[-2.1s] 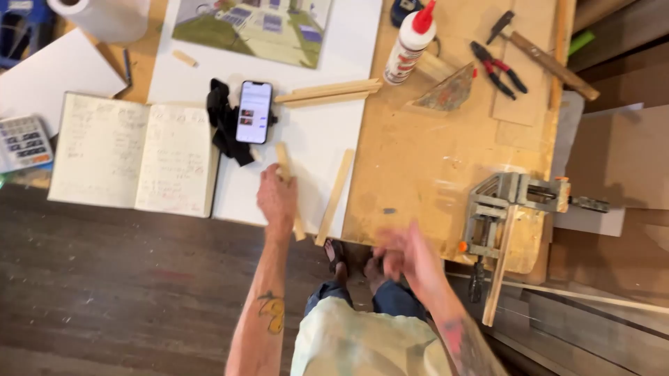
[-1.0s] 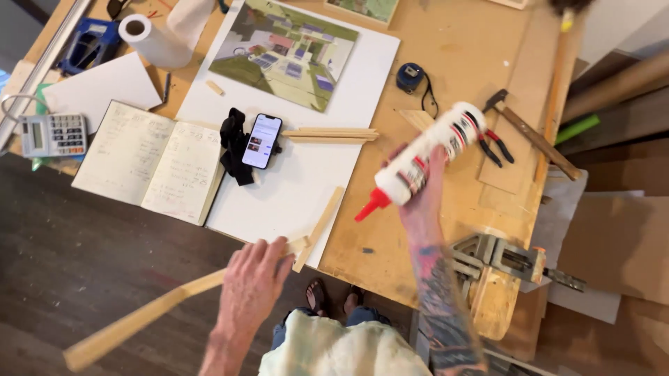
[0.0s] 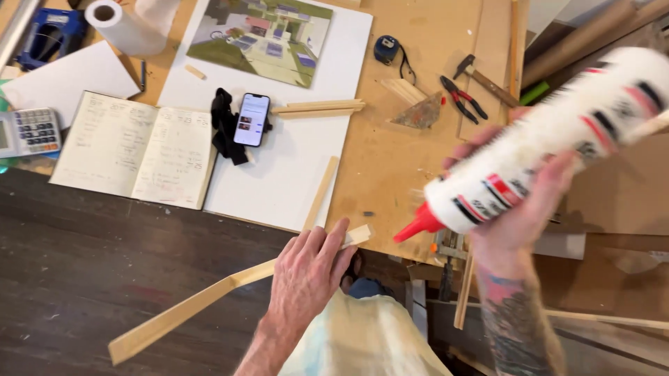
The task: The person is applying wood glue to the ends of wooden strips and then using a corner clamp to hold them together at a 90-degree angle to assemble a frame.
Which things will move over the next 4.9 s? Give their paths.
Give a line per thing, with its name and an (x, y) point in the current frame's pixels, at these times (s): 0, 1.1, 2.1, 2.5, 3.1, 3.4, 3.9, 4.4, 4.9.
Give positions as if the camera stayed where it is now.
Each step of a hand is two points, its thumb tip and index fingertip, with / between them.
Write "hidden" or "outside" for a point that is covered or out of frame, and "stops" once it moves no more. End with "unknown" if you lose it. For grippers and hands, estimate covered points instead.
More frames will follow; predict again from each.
white glue bottle with red nozzle: (544, 141) (539, 138) (406, 173) (396, 154) (397, 150) (396, 150) (483, 66) (391, 118) (386, 124)
L-shaped wooden frame half: (232, 281) (243, 297) (357, 246) (362, 244) (364, 243) (364, 242) (268, 293) (251, 315) (244, 299)
left hand: (354, 245)/(343, 224) (373, 260)/(362, 234) (400, 227)/(394, 222) (400, 231)/(395, 221) (411, 238)/(407, 221) (414, 239)/(410, 219) (363, 239)/(354, 223) (346, 247)/(329, 227) (342, 249)/(334, 221)
right hand: (556, 159)/(509, 122) (548, 152)/(500, 122) (423, 198)/(382, 131) (385, 192)/(358, 132) (380, 183)/(356, 125) (376, 184)/(355, 129) (462, 104)/(456, 61) (369, 132)/(374, 131) (396, 223)/(369, 202)

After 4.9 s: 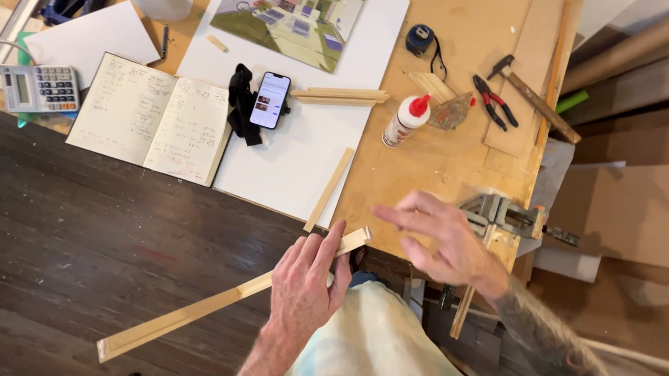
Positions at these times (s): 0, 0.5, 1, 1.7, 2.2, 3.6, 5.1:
L-shaped wooden frame half: (238, 292) (256, 287) (255, 297) (258, 308) (259, 312) (255, 316) (345, 332)
left hand: (344, 252)/(340, 222) (366, 264)/(369, 231) (371, 276)/(374, 239) (377, 288)/(380, 247) (380, 289)/(383, 250) (383, 287)/(384, 248) (178, 336)/(225, 351)
right hand: (404, 234)/(378, 210) (430, 258)/(400, 246) (444, 258)/(411, 254) (453, 268)/(418, 266) (464, 280)/(428, 270) (462, 310)/(421, 283) (400, 227)/(408, 170)

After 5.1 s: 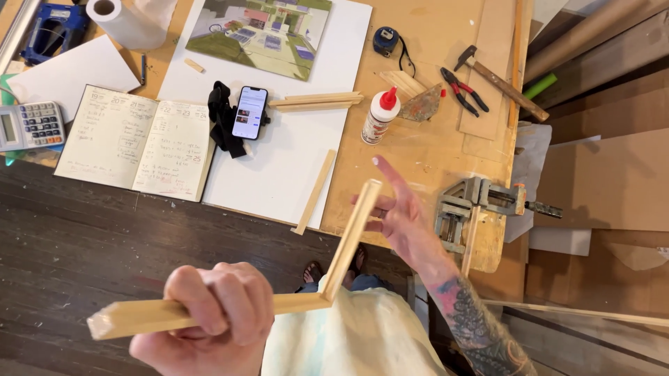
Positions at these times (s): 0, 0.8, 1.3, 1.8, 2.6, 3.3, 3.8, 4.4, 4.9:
L-shaped wooden frame half: (322, 299) (260, 263) (248, 278) (252, 278) (250, 278) (251, 280) stops
left hand: (162, 310)/(211, 328) (344, 250)/(351, 229) (329, 254)/(351, 239) (337, 258)/(358, 242) (335, 263)/(358, 246) (338, 272)/(361, 250) (342, 269)/(366, 252) stops
right hand: (378, 210)/(381, 158) (369, 253)/(419, 191) (402, 292)/(391, 226) (432, 298)/(398, 233) (461, 306)/(400, 238) (468, 316)/(399, 237) (475, 321)/(399, 241) (488, 330)/(404, 248) (534, 346)/(427, 259)

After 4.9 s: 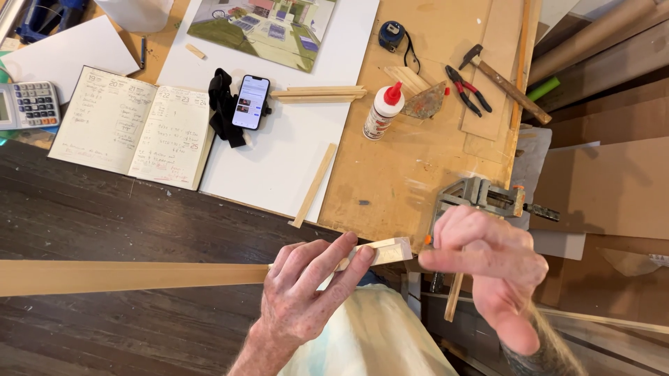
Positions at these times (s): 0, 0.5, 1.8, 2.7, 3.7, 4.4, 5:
white glue bottle with red nozzle: (383, 112) (383, 112) (383, 112) (383, 112) (445, 118) (577, 147) (482, 163)
L-shaped wooden frame half: (251, 274) (255, 271) (402, 252) (406, 211) (393, 233) stops
L-shaped wooden frame half: (315, 186) (315, 186) (315, 186) (284, 186) (208, 268) (177, 295) (177, 288)
left hand: (338, 267)/(367, 250) (347, 258)/(368, 251) (435, 316)/(447, 311) (288, 197)/(291, 182) (311, 238)/(295, 223) (282, 252)/(268, 234) (296, 251)/(279, 227)
right hand: (534, 347)/(427, 256) (512, 308)/(413, 227) (408, 219)/(437, 180) (393, 196)/(423, 172) (451, 120)/(445, 81) (502, 133)/(463, 109) (525, 162)/(540, 90)

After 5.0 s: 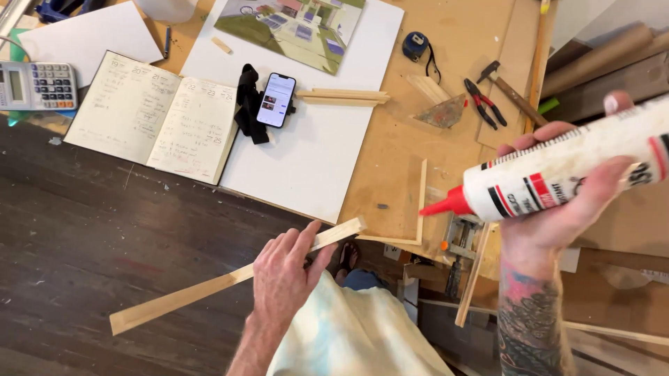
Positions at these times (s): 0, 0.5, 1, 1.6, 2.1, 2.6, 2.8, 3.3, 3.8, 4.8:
white glue bottle with red nozzle: (570, 167) (542, 141) (545, 146) (552, 148) (490, 184) (425, 151) (427, 153) (429, 142) (577, 51) (420, 67)
L-shaped wooden frame half: (232, 278) (250, 274) (254, 280) (259, 284) (301, 256) (345, 250) (345, 253) (347, 248) (287, 254) (271, 231)
left hand: (334, 247)/(317, 223) (359, 261)/(341, 229) (363, 265)/(345, 232) (366, 267)/(348, 235) (388, 235)/(376, 245) (419, 234)/(417, 207) (419, 233)/(421, 213) (410, 237)/(414, 236) (379, 233)/(364, 225) (346, 225)/(327, 204)
right hand: (613, 168)/(611, 103) (573, 146)/(538, 93) (570, 147)/(538, 93) (576, 153)/(549, 91) (573, 189)/(538, 108) (442, 163)/(423, 83) (441, 166)/(427, 84) (441, 152)/(436, 72) (645, 7)/outside (385, 98)/(368, 71)

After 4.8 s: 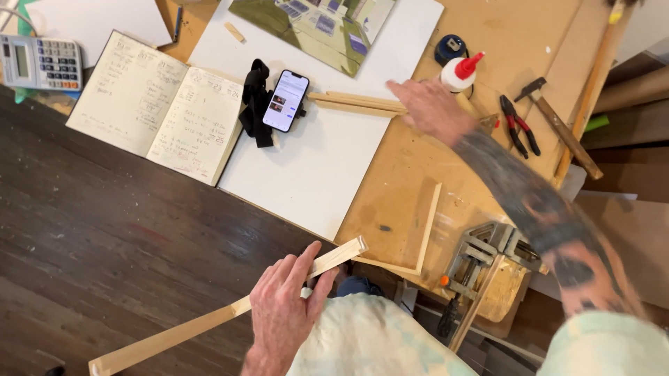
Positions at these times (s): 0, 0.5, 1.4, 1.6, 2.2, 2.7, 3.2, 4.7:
L-shaped wooden frame half: (233, 309) (236, 319) (213, 357) (212, 361) (216, 364) stops
left hand: (334, 271)/(317, 245) (351, 303)/(340, 266) (342, 357)/(331, 303) (340, 362)/(331, 306) (347, 365)/(335, 310) stops
right hand: (404, 117)/(389, 85) (437, 295)/(409, 283) (439, 350)/(407, 343) (436, 347)/(409, 347) (442, 353)/(409, 349) outside outside outside

